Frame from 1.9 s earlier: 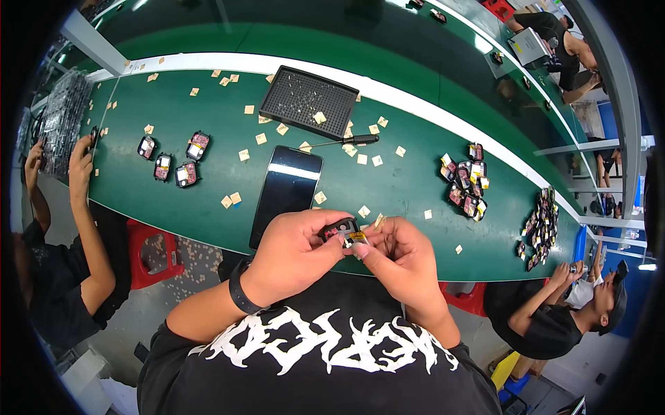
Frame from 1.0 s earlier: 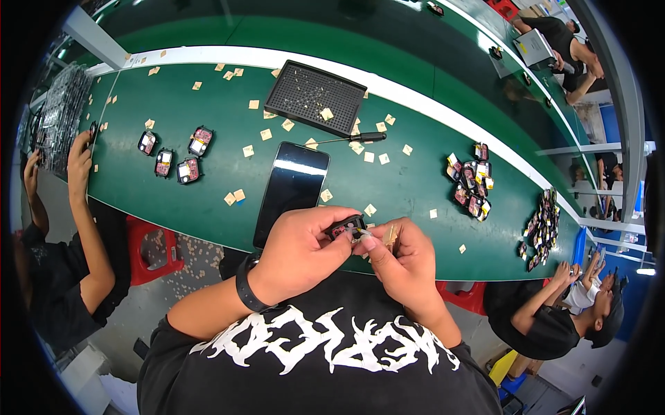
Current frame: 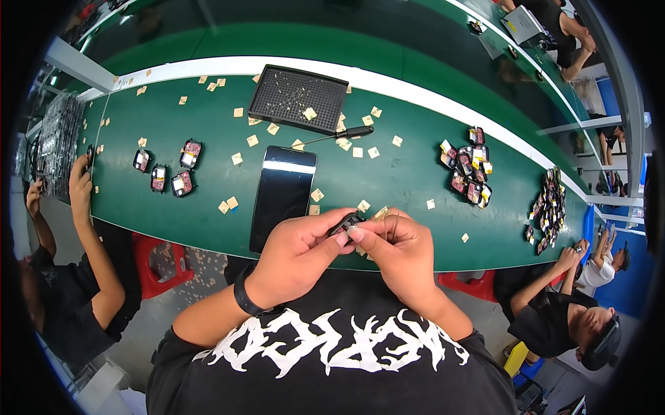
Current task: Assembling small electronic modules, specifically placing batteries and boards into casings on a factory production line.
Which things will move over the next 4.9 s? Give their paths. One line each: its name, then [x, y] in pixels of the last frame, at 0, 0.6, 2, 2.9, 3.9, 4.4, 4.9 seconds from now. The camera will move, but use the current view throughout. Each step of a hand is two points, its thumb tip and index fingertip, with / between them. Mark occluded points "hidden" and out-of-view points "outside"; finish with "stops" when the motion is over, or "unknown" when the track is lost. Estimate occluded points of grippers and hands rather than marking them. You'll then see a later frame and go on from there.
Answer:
black casing with red board and battery: [347, 225] [348, 232] [207, 186] [173, 139] stops
black casing with red board and battery: [477, 193] [477, 193] [471, 198] [466, 210] [418, 245] [435, 243] [454, 244]
metal tweezers: [389, 228] [380, 222] hidden hidden hidden hidden [443, 261]
wad of beige adhesive backing papers: [381, 214] [369, 205] hidden [438, 248] [509, 315] hidden hidden
left hand: [343, 238]/[355, 215] [340, 230]/[355, 218] [201, 210]/[206, 163] [273, 180]/[285, 166] [403, 240]/[407, 222] [411, 245]/[420, 218] [420, 253]/[434, 222]
right hand: [353, 234]/[355, 230] [353, 234]/[360, 223] [460, 202]/[465, 197] [444, 232]/[449, 226] [509, 330]/[489, 329] [489, 286]/[483, 283] [436, 272]/[442, 269]

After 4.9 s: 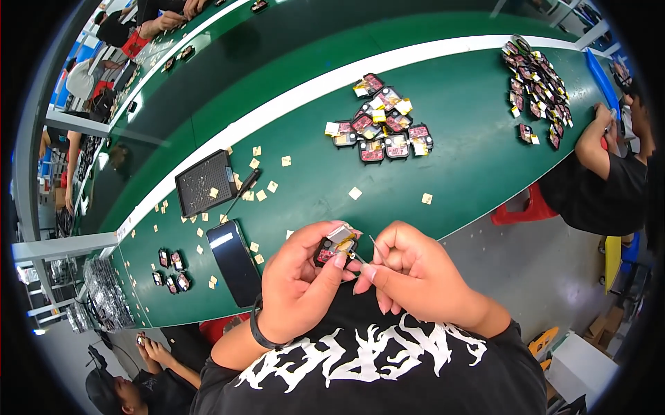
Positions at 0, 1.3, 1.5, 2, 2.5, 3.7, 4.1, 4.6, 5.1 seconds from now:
black casing with red board and battery: [337, 246] [325, 260] [329, 260] [336, 264] [319, 254] [279, 269] [290, 271] [286, 288] [289, 293]
metal tweezers: [375, 254] [358, 265] [365, 267] [383, 249] [358, 248] hidden [317, 310] [325, 311] [334, 311]
beige adhesive backing square: hidden [352, 259] [371, 268] [383, 242] [363, 242] [339, 273] [306, 311] [308, 296] hidden
left hand: [337, 261]/[336, 223] [326, 267]/[334, 241] [329, 266]/[337, 244] [335, 279]/[345, 251] [319, 262]/[326, 235] [272, 288]/[277, 243] [279, 288]/[292, 247] [275, 299]/[291, 259] [279, 309]/[291, 267]
right hand: [370, 270]/[380, 262] [349, 266]/[346, 254] [351, 271]/[352, 261] [351, 261]/[356, 246] [345, 260]/[339, 240] [329, 269]/[309, 245] [311, 299]/[288, 283] [308, 317]/[296, 286] [334, 317]/[334, 297]

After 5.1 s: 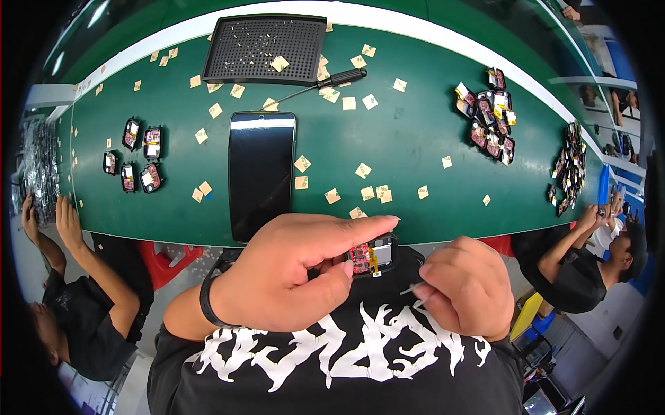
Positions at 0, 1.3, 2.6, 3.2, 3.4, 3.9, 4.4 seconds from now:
black casing with red board and battery: [371, 256] [373, 267] [371, 274] [357, 263] [357, 264] [351, 261] [173, 180]
metal tweezers: [412, 288] [393, 281] [384, 296] [395, 289] [394, 297] [430, 248] [474, 193]
left hand: [340, 273]/[387, 222] [338, 287]/[387, 231] [331, 280]/[381, 248] [347, 269]/[371, 244] [341, 269]/[369, 239] [319, 271]/[367, 229] [231, 177]/[236, 140]
right hand: [404, 293]/[425, 273] [405, 289]/[410, 279] [401, 301]/[404, 292] [409, 291]/[410, 282] [405, 296]/[410, 286] [423, 249]/[432, 237] [466, 190]/[474, 170]

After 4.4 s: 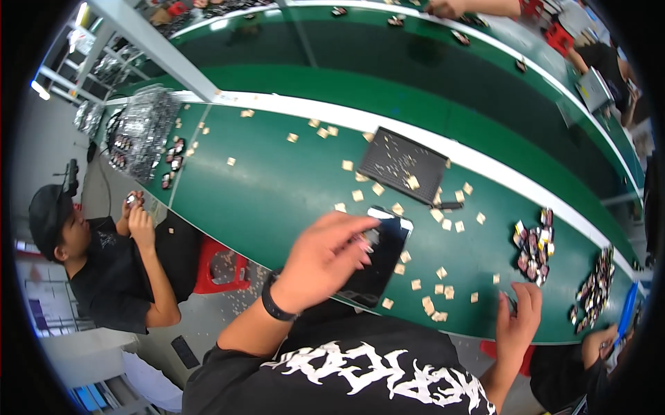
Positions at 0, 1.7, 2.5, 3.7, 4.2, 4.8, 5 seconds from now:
black casing with red board and battery: [366, 239] [237, 175] stops
black casing with red board and battery: hidden [459, 289] [458, 290] [441, 290] [440, 292] stops
metal tweezers: [509, 301] [470, 304] [462, 300] [458, 300] [457, 308] hidden hidden
beige adhesive backing square: hidden hidden hidden hidden [464, 310] [473, 305] [474, 297]
left hand: [358, 246]/[371, 222] [438, 290]/[480, 277] [439, 295]/[455, 278] [437, 301]/[452, 278] [436, 298]/[451, 282] [433, 304]/[451, 283] [433, 309]/[451, 288]
right hand: [504, 298]/[514, 284] [475, 312]/[473, 298] [460, 306]/[461, 299] [452, 304]/[454, 300] [444, 303]/[444, 300] [447, 298]/[448, 294] [444, 298]/[454, 292]

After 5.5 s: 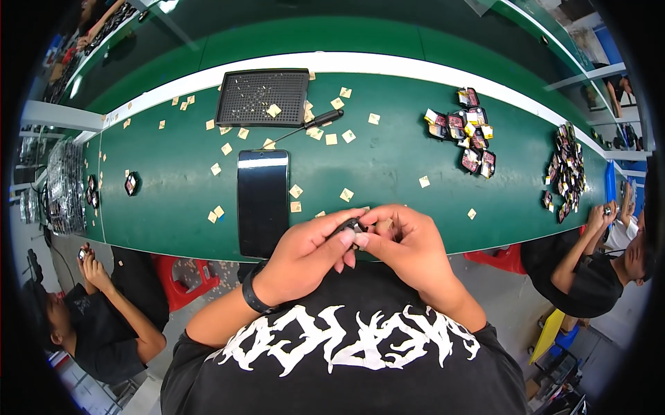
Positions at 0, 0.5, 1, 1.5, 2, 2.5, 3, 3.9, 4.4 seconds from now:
black casing with red board and battery: [349, 229] [343, 235] [341, 241] [343, 246] [342, 261] [347, 267] [341, 254] [353, 274] [161, 206]
metal tweezers: hidden [385, 266] [368, 284] [372, 294] [387, 294] [402, 294] [412, 267] [369, 296] [468, 187]
beige adhesive backing square: [391, 224] [377, 273] [361, 289] [365, 301] [383, 298] hidden hidden hidden hidden
left hand: [348, 237]/[364, 215] [338, 226]/[359, 219] [335, 239]/[359, 226] [335, 243]/[357, 233] [321, 276]/[359, 228] [332, 278]/[366, 234] [333, 270]/[355, 232] [316, 293]/[357, 245] [164, 207]/[162, 200]
right hand: [358, 237]/[362, 224] [366, 256]/[360, 234] [361, 267]/[349, 241] [363, 271]/[351, 254] [382, 292]/[393, 274] [377, 305]/[401, 281] [393, 276]/[408, 255] [385, 299]/[379, 287] [465, 189]/[474, 173]

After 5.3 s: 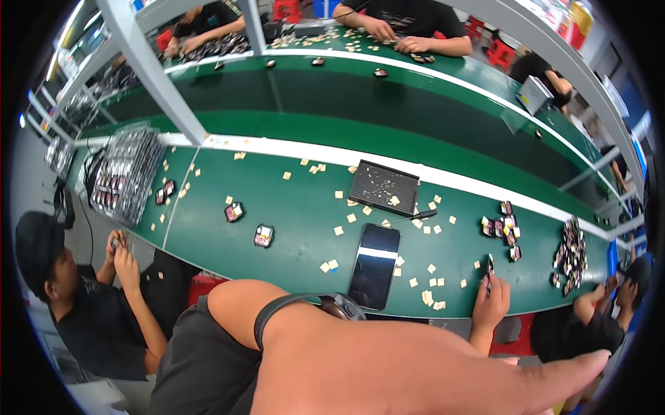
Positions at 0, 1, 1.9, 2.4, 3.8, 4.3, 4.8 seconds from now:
black casing with red board and battery: [489, 267] [445, 269] [480, 246] [481, 258] [476, 268] [470, 274] [475, 275]
metal tweezers: hidden hidden [484, 271] [481, 280] [477, 277] [503, 277] [523, 277]
beige adhesive backing square: hidden hidden hidden hidden [480, 272] [484, 263] [529, 266]
left hand: outside/[533, 298] [440, 273]/[444, 267] [472, 260]/[473, 230] [472, 268]/[473, 244] [465, 283]/[473, 262] [459, 286]/[463, 271] [456, 289]/[469, 273]
right hand: [487, 281]/[492, 275] [440, 291]/[442, 287] [483, 277]/[483, 270] [478, 279]/[482, 276] [468, 279]/[468, 279] [467, 281]/[467, 273] [514, 275]/[519, 268]

